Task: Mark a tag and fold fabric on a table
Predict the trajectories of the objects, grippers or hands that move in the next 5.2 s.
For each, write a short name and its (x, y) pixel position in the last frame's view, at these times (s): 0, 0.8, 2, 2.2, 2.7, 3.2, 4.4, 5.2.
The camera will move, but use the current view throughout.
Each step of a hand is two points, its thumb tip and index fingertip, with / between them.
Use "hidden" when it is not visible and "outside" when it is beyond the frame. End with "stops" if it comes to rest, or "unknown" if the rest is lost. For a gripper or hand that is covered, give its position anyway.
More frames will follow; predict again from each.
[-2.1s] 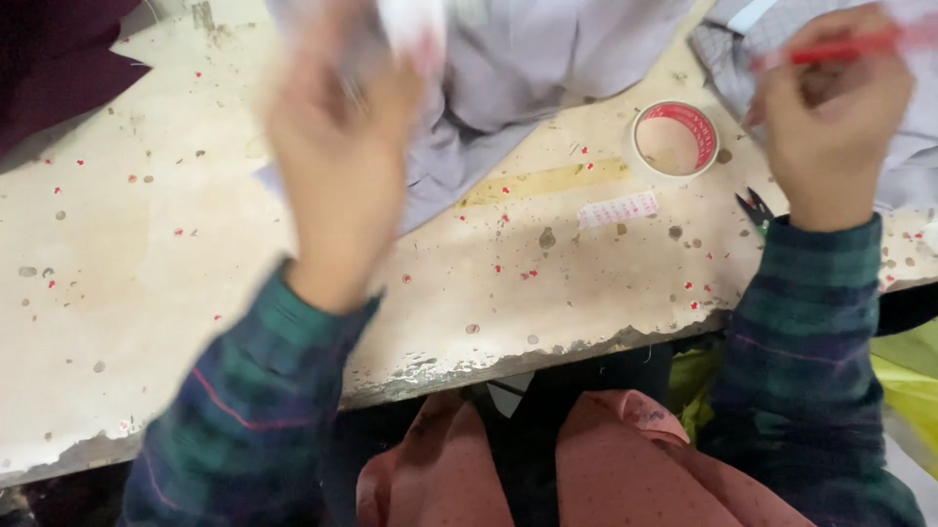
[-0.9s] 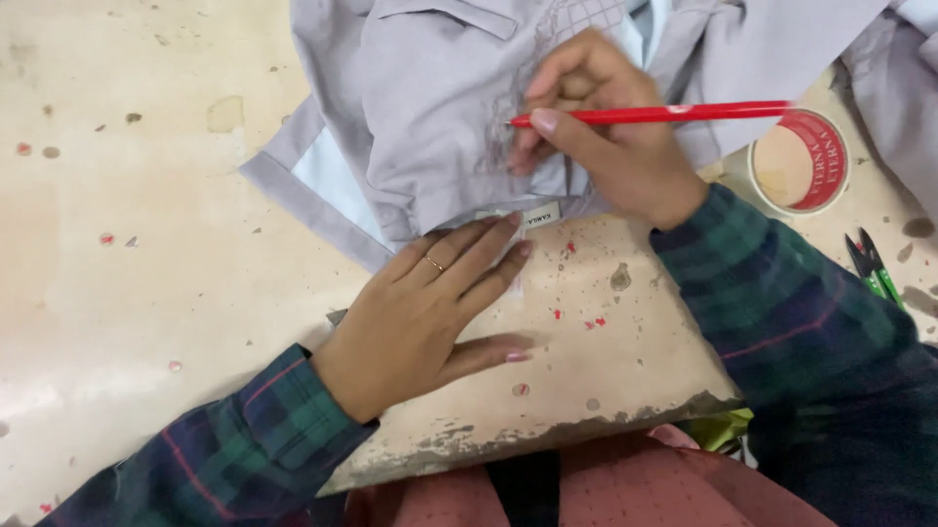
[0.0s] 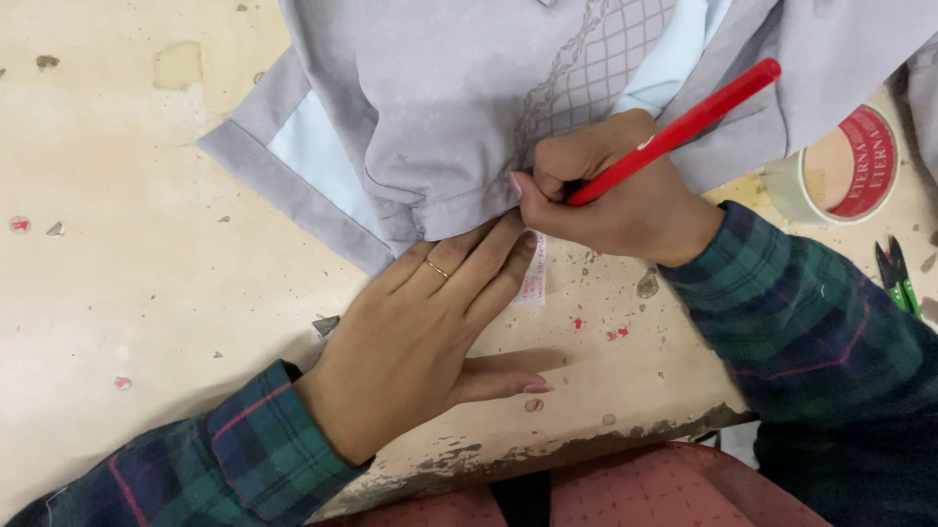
red pen: (667, 139) (670, 158) (675, 154) (671, 159) (680, 149) (692, 126) outside (870, 247)
grey shirt with tag: (491, 95) (490, 100) (489, 97) (486, 95) (489, 97) (490, 92) (573, 57) (536, 373)
left hand: (547, 390)/(526, 244) (552, 387)/(529, 243) (553, 388)/(525, 240) (553, 386)/(524, 242) (554, 387)/(525, 242) (560, 385)/(527, 241) (488, 270)/(458, 191) unknown
right hand: (509, 178)/(581, 208) (513, 177)/(578, 209) (514, 164)/(577, 207) (512, 165)/(571, 207) (519, 155)/(585, 199) (516, 154)/(575, 198) (907, 299)/outside outside

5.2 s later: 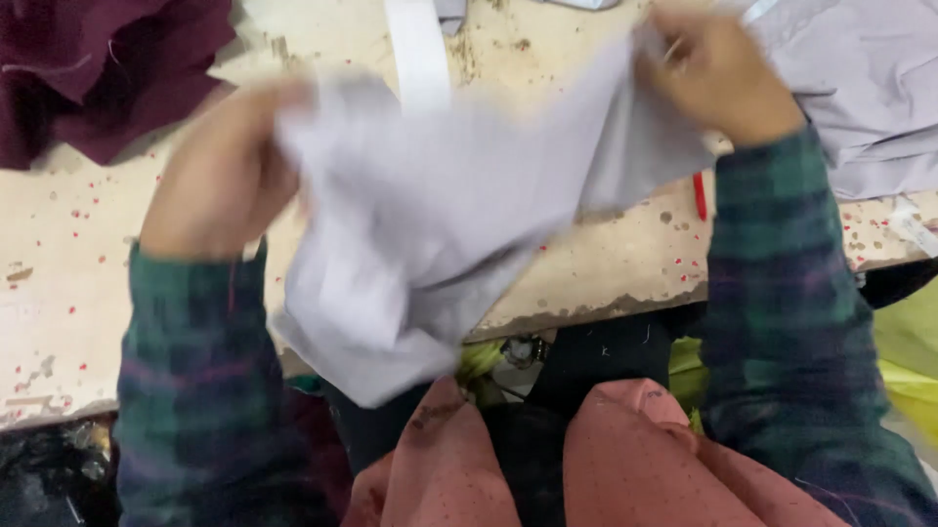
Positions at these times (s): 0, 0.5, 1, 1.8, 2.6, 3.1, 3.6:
grey shirt with tag: (447, 212) (450, 216) (276, 108) (475, 174) (826, 39) (817, 49) (817, 49)
left hand: (309, 112)/(339, 136) outside (124, 362)/(105, 270) (399, 175)/(341, 125) (396, 80)/(396, 65) (376, 92)/(366, 84) (354, 88)/(343, 80)
right hand: (641, 64)/(634, 46) (488, 212)/(487, 123) (668, 133)/(624, 81) (561, 123)/(587, 106) (844, 21)/outside unknown

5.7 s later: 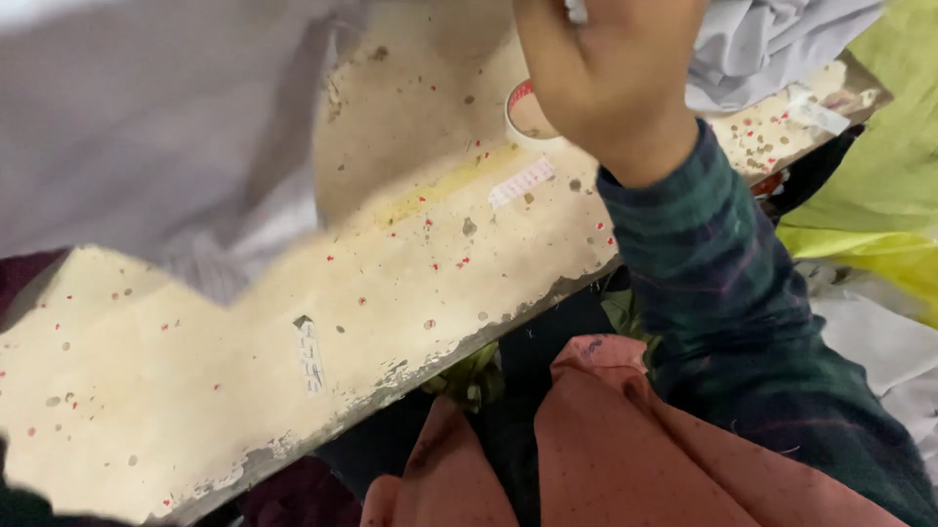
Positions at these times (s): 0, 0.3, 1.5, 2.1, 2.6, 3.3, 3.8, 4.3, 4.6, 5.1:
grey shirt with pale blue lining: (169, 124) (305, 188) (352, 268) (347, 269) (348, 266) (325, 271) (314, 254) (264, 202) (263, 194) (268, 200)
green thread snips: (658, 169) (658, 169) (658, 169) (658, 169) (658, 169) (659, 163) (640, 170) (371, 175) (407, 250) (417, 251)
right hand: (523, 11)/(554, 61) (557, 199)/(526, 210) (558, 203)/(569, 197) (559, 202)/(571, 196) (547, 218)/(542, 206) (649, 166)/(653, 137) (622, 188)/(630, 168) (353, 187)/(352, 191) (384, 254)/(381, 258) (399, 255)/(392, 248)

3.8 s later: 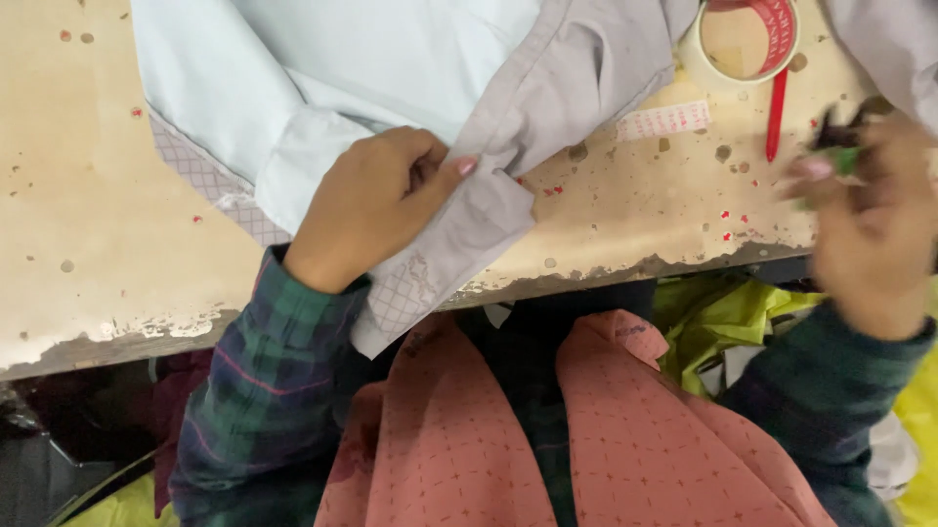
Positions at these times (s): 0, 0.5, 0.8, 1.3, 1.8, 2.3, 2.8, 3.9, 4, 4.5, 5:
grey shirt with pale blue lining: (410, 88) outside outside outside outside stops
green thread snips: (838, 155) (545, 1) (515, 137) (521, 141) (521, 142) (520, 141) (520, 140) (507, 121) (507, 121) (521, 146) (516, 147)
left hand: (467, 157)/(432, 191) (460, 28)/(453, 50) (446, 48)/(452, 62) (447, 57)/(464, 56) stops
right hand: (802, 167)/(833, 148) (521, 6)/(501, 11) (491, 128)/(476, 129) (501, 135)/(489, 120) (500, 140)/(485, 121) (499, 140)/(488, 124) (499, 139)/(489, 123) (486, 116)/(496, 142) (486, 115)/(499, 145) (500, 142)/(489, 136) (495, 142)/(486, 138)

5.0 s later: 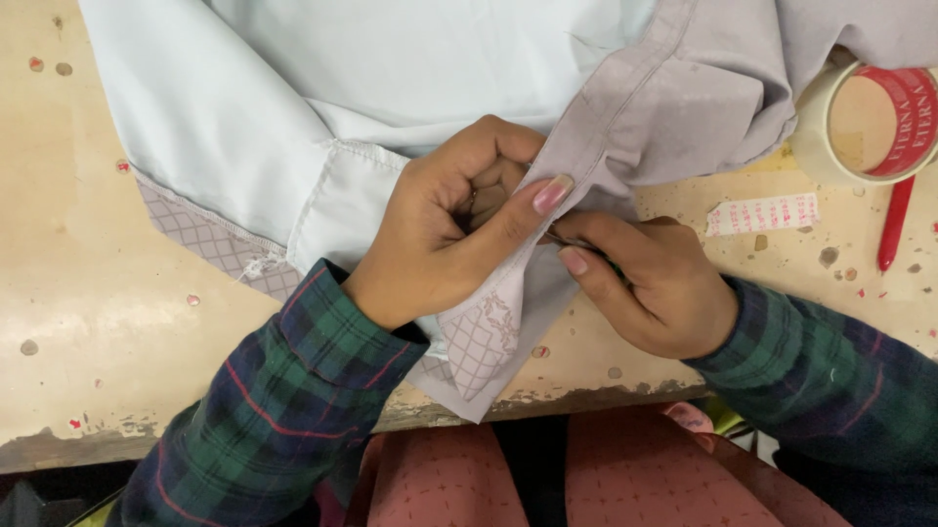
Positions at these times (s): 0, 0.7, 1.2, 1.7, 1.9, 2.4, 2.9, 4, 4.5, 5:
green thread snips: (592, 250) (584, 252) (586, 273) (581, 260) (581, 260) (603, 251) (642, 255) (581, 258) (583, 259) (640, 217)
right hand: (577, 256)/(560, 243) (574, 259)/(562, 241) (563, 282)/(537, 264) (566, 264)/(549, 251) (566, 264)/(550, 250) (589, 255)/(570, 262) (572, 241)/(614, 226) (569, 269)/(546, 258) (568, 268)/(549, 259) (567, 326)/(531, 330)

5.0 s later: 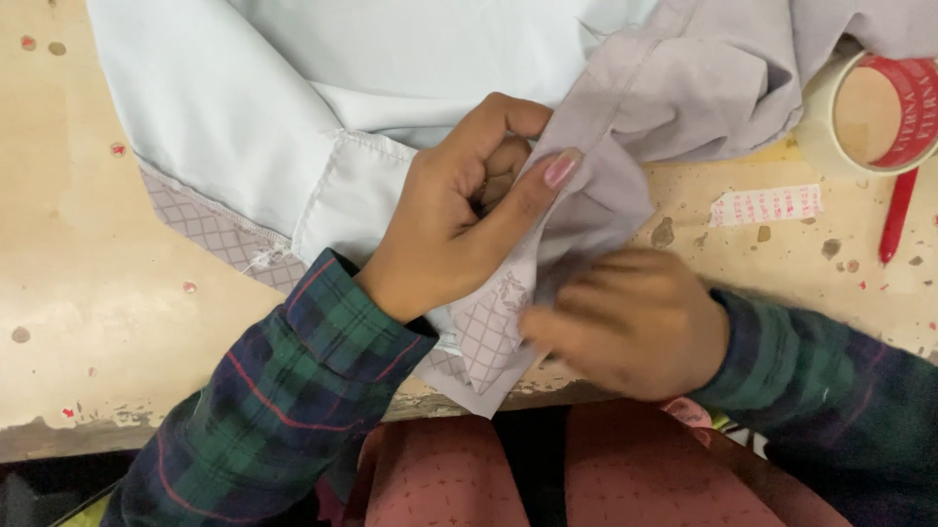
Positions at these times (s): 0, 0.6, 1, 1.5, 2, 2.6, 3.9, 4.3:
green thread snips: (646, 204) (732, 141) (614, 254) (617, 230) (618, 227) (617, 232) (613, 222) (756, 195)
left hand: (562, 165)/(572, 154) (577, 190)/(555, 214) (571, 181)/(534, 215) (567, 181)/(528, 213) (569, 183)/(529, 215) (565, 179)/(528, 212) (569, 180)/(525, 222) (576, 196)/(547, 227)
right hand: (571, 316)/(534, 319) (681, 110)/(702, 100) (596, 262)/(578, 243) (599, 238)/(588, 214) (598, 234)/(588, 211) (596, 236)/(584, 222) (603, 230)/(595, 228) (696, 188)/(685, 174)

